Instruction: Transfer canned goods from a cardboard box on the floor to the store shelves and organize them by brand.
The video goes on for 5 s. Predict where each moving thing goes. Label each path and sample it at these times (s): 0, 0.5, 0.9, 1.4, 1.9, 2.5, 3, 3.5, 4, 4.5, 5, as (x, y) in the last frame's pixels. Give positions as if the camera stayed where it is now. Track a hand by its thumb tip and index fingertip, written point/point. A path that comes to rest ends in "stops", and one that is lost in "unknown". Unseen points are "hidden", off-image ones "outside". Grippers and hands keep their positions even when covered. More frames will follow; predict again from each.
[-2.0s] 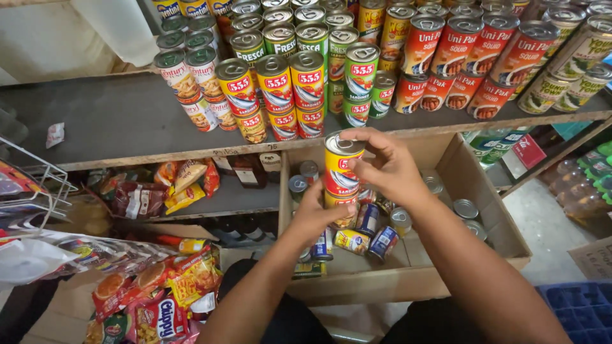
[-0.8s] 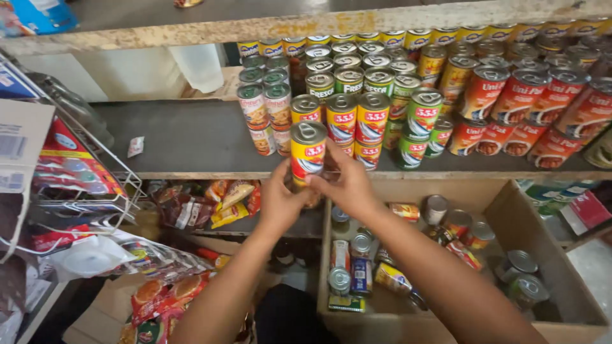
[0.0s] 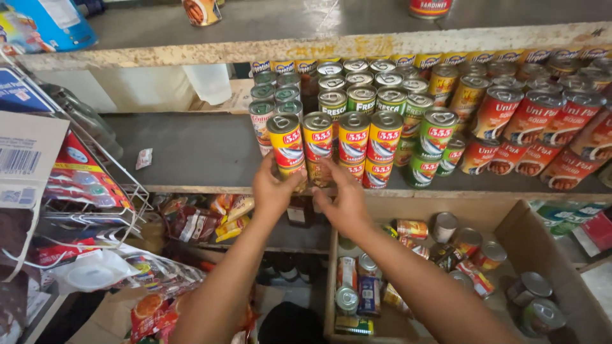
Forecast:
stack of two yellow-red 555 cans, Spanish-style bottom can: (289, 151) (357, 73) outside outside outside outside stops
stack of two yellow-red 555 cans, Spanish-style bottom can: (319, 148) (319, 148) (319, 148) (319, 148) (319, 148) (319, 148) (322, 151) (324, 152) (486, 22) outside outside
left hand: (304, 172)/(281, 149) (362, 130)/(348, 70) outside outside outside (352, 109)/(349, 82) (335, 171)/(299, 147) (332, 171)/(300, 150) (410, 110)/(381, 45) outside outside
right hand: (315, 191)/(322, 157) (352, 98)/(355, 61) outside outside outside (410, 72)/(422, 60) (339, 190)/(340, 167) (326, 177)/(348, 149) (396, 91)/(477, 29) outside outside

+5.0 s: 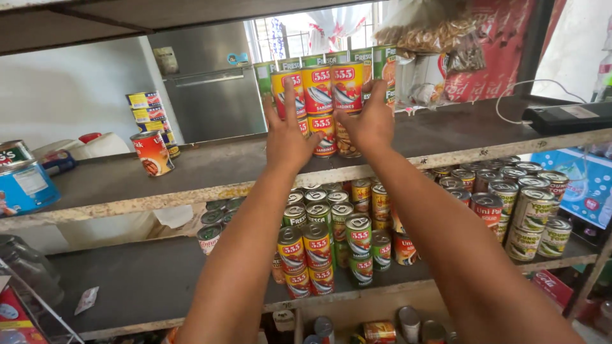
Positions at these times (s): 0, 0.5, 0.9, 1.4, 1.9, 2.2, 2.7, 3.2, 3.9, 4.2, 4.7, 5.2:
stack of two yellow-red 555 cans, Spanish-style bottom can: (349, 107) (346, 106) (352, 85) stops
stack of two yellow-red 555 sardine cans: (294, 265) (294, 265) (294, 265) (294, 265) (294, 265) (291, 261) (285, 266) (295, 184) (324, 104) (326, 109) (325, 112) (326, 130)
left hand: (325, 137)/(283, 79) (319, 142)/(308, 86) (315, 134)/(312, 114) (303, 218)/(296, 202) (297, 279)/(280, 259) (309, 283)/(278, 262) (298, 283)/(270, 264) (308, 226)/(283, 186) (331, 136)/(313, 114) (326, 138)/(308, 113) (323, 136)/(303, 105) (327, 183)/(316, 169)
right hand: (335, 115)/(368, 89) (333, 117)/(366, 85) (321, 126)/(317, 104) (313, 217)/(305, 196) (320, 280)/(317, 259) (315, 291)/(314, 269) (289, 285)/(308, 249) (287, 211)/(324, 142) (310, 121)/(343, 66) (311, 122)/(346, 79) (319, 127)/(347, 87) unknown

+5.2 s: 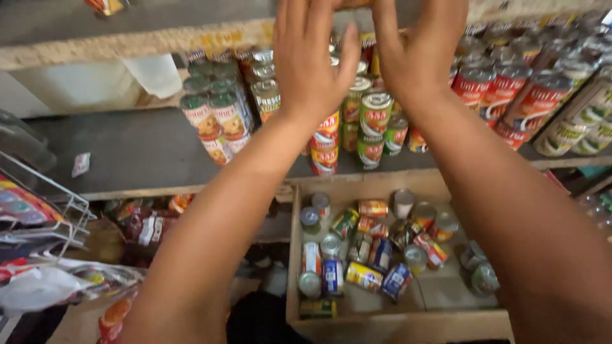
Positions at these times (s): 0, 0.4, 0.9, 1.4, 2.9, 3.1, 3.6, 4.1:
stack of two yellow-red 555 sardine cans: (325, 143) (320, 135) (328, 142) (395, 55) outside hidden hidden hidden
left hand: (349, 29)/(337, 2) (324, 156)/(301, 138) (322, 158)/(305, 141) (378, 115)/(347, 61) outside (381, 94)/(382, 78) (376, 236)/(376, 225) (366, 232)/(362, 217)

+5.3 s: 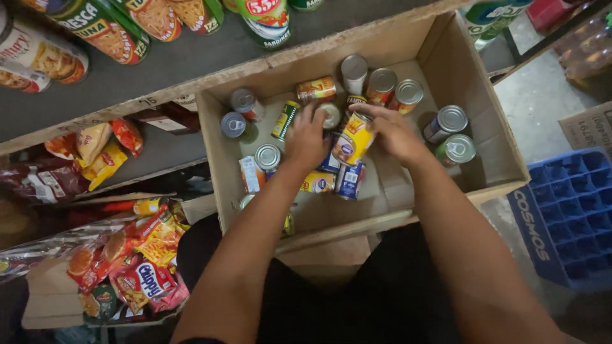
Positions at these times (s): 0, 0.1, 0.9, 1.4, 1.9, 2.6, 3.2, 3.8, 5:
yellow-orange Wow can: (354, 140) (357, 139) (376, 179) (377, 191) (371, 186) (320, 99) (270, 126) (302, 112) (315, 92)
yellow-orange Wow can: (318, 183) (318, 183) (323, 183) (320, 188) (319, 191) (285, 159) (300, 167) (316, 169) (322, 148)
left hand: (328, 138)/(324, 110) (330, 138)/(325, 113) (312, 182)/(317, 162) (309, 192)/(306, 176) (310, 200)/(306, 177) (263, 132)/(256, 92) (327, 163)/(287, 121) (330, 152)/(311, 112) (332, 134)/(314, 96)
right hand: (371, 127)/(351, 109) (376, 127)/(348, 108) (380, 177)/(367, 173) (402, 175)/(402, 172) (381, 192)/(399, 173) (358, 88)/(334, 71) (301, 138)/(306, 76) (336, 138)/(329, 73) (325, 135)/(325, 79)

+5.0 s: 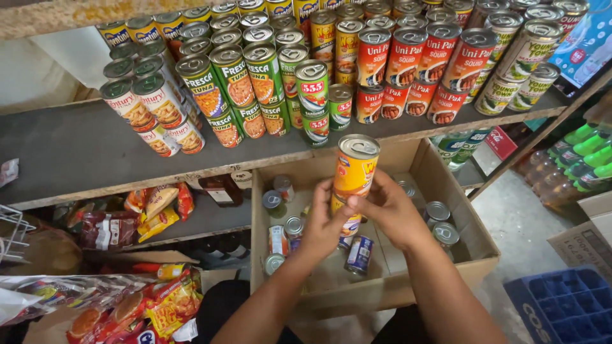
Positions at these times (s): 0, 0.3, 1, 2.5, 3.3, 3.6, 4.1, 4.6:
yellow-orange Wow can: (355, 167) (382, 154) (418, 133) (335, 81) (328, 69) (324, 61) (320, 52) (318, 42)
yellow-orange Wow can: (346, 212) (359, 197) (389, 170) (332, 120) (332, 104) (331, 99) hidden hidden
green 555 sardine can: (339, 107) (339, 107) (341, 98) (281, 122) (283, 123) (284, 122) (284, 120) (288, 127)
left hand: (353, 203)/(341, 180) (365, 186)/(353, 162) (355, 111)/(353, 101) (285, 133)/(283, 116) (291, 143)/(271, 115) (292, 142)/(273, 127) (292, 141)/(283, 138) (293, 144)/(289, 139)
right hand: (351, 201)/(351, 169) (368, 189)/(371, 164) (393, 157)/(406, 136) (326, 111)/(350, 78) (329, 116)/(336, 117) (328, 119)/(331, 118) (330, 123)/(327, 109) (333, 127)/(331, 121)

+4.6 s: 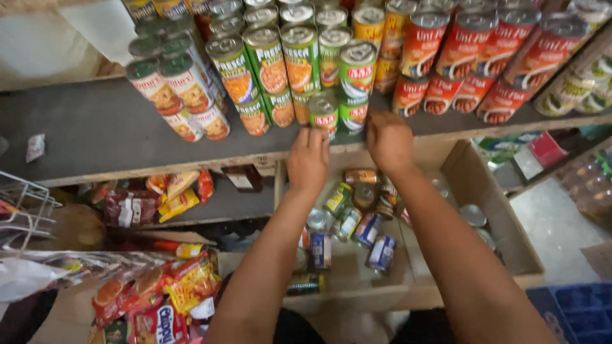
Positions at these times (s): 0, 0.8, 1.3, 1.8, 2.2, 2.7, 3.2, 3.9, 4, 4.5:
red, yellow and white can: (308, 241) (308, 241) (308, 241) (308, 241) (308, 241) (308, 241) (308, 241) (311, 205) (311, 200) (311, 198)
red and yellow can with silver lid: (318, 220) (331, 224) (337, 227) (322, 205) (317, 206) (331, 192) (331, 182) stops
blue can: (381, 253) (381, 253) (385, 263) (380, 269) (385, 270) hidden hidden hidden hidden hidden
left hand: (328, 142)/(324, 137) (327, 235)/(331, 221) (333, 218)/(321, 207) (334, 211)/(321, 192) (325, 217)/(313, 195) (334, 201)/(335, 184) (313, 208)/(313, 204) (313, 212)/(313, 203) (316, 209)/(315, 202) (315, 223)/(314, 216)
right hand: (373, 126)/(372, 119) (383, 247)/(376, 239) (367, 245)/(364, 219) (362, 252)/(360, 232) (359, 251)/(347, 232) (346, 237)/(348, 213) (349, 230)/(349, 207) (348, 197)/(347, 193) (346, 197)/(344, 194) (344, 216)/(344, 200)

